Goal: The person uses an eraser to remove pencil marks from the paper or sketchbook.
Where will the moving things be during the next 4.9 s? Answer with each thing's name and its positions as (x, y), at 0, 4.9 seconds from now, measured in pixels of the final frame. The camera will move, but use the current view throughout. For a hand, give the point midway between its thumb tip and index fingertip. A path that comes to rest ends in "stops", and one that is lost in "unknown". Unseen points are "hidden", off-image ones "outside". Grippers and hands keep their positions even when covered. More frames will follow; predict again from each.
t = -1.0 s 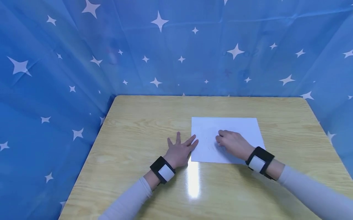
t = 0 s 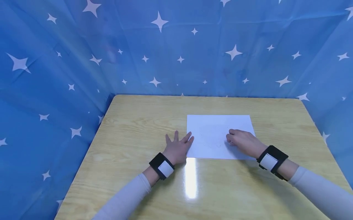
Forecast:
right hand: (229, 143) (199, 140)

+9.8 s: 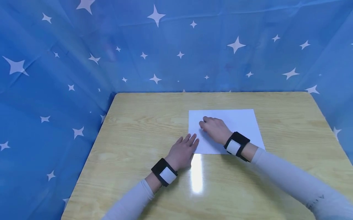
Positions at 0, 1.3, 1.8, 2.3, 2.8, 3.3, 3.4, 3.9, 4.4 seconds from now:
small white eraser: hidden hidden hidden hidden hidden (239, 135) (238, 135) (241, 127) (239, 127)
left hand: (194, 147) (194, 131) (193, 132) (194, 131) (193, 131) (202, 135) (202, 136) (200, 138) (200, 138)
right hand: (204, 128) (223, 122) (210, 120) (208, 127) (238, 132) (239, 134) (239, 134) (239, 129) (236, 128)

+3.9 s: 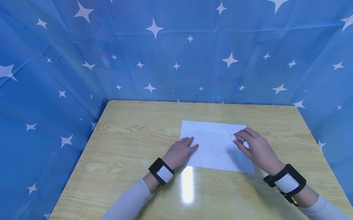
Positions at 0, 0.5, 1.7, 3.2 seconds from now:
small white eraser: (234, 138) (232, 137) (228, 139) (258, 127)
right hand: (233, 140) (229, 139) (226, 140) (258, 127)

